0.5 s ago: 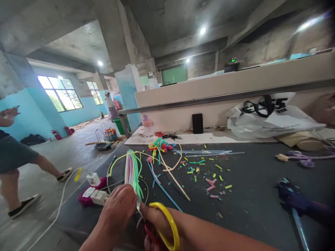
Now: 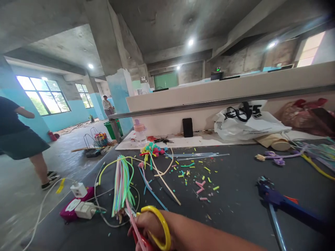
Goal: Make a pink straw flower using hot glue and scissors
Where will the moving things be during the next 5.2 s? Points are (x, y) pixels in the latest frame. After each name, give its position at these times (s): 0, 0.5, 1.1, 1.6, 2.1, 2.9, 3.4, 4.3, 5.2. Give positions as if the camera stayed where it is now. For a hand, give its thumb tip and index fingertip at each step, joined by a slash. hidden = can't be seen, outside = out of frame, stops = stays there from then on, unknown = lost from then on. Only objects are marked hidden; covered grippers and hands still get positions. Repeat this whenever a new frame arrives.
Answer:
red and yellow scissors: (165, 227) (193, 229) outside (260, 217) (252, 188) (251, 189) (234, 201) (232, 207) hidden
pink pipe cleaner straw: (142, 191) (175, 201) (175, 224) (146, 207) (204, 203) (205, 210) (180, 186) (187, 190) (188, 194)

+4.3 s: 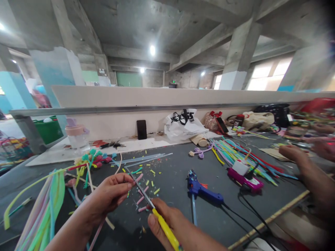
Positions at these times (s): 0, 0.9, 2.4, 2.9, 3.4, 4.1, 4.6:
red and yellow scissors: (155, 212) hidden (155, 200) (160, 199) (159, 203) (158, 207) hidden
pink pipe cleaner straw: (109, 209) (112, 213) (112, 218) (112, 215) (112, 219) stops

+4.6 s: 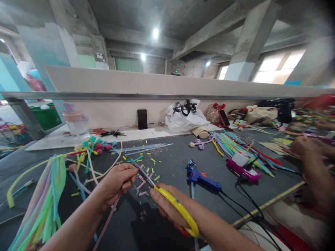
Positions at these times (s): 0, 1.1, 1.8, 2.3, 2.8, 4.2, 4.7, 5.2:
red and yellow scissors: hidden (163, 191) (161, 194) (160, 196) (158, 198) hidden hidden hidden

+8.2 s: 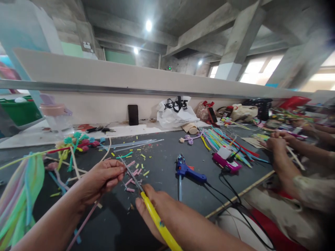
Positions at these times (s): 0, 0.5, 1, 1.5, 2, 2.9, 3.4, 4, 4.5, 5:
red and yellow scissors: (144, 196) (146, 192) (147, 190) (146, 191) (144, 194) (146, 192) (145, 193) (145, 191) (149, 187) (150, 188)
pink pipe cleaner straw: (98, 199) (98, 197) (104, 185) (100, 195) (98, 195) (100, 194) (101, 195) (100, 196) stops
left hand: (130, 167)/(125, 174) (128, 166)/(122, 178) (119, 155)/(111, 170) (128, 166)/(123, 173) (128, 168)/(124, 172) (128, 168)/(125, 172) (128, 167)/(126, 172) (128, 168)/(125, 173) (127, 164)/(124, 172) (129, 165)/(125, 171)
right hand: (140, 201)/(141, 200) (140, 193)/(142, 199) (141, 190)/(142, 200) (140, 194)/(142, 201) (141, 197)/(141, 197) (142, 197)/(141, 197) (142, 200)/(141, 196) (141, 193)/(141, 199) (143, 186)/(146, 203) unknown

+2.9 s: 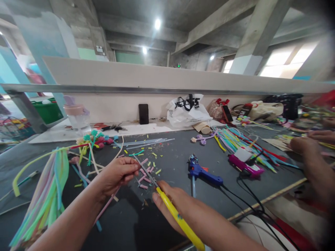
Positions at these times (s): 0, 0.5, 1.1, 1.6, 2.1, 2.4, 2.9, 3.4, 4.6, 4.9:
right hand: (156, 196)/(155, 195) (157, 198)/(155, 195) (156, 191)/(155, 197) (157, 185)/(160, 202) unknown

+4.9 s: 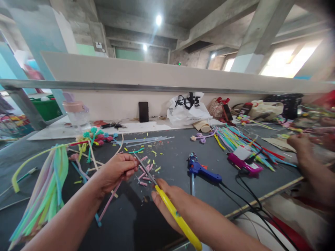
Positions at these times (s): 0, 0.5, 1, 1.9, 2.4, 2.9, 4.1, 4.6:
red and yellow scissors: (159, 190) (157, 193) (160, 185) (163, 186) (164, 183) (160, 190) (162, 189) hidden
right hand: (154, 196)/(153, 190) (157, 201)/(155, 197) (155, 187)/(157, 194) (157, 186)/(162, 201) (158, 181)/(160, 195) (155, 196)/(155, 194) (156, 192)/(154, 196) unknown

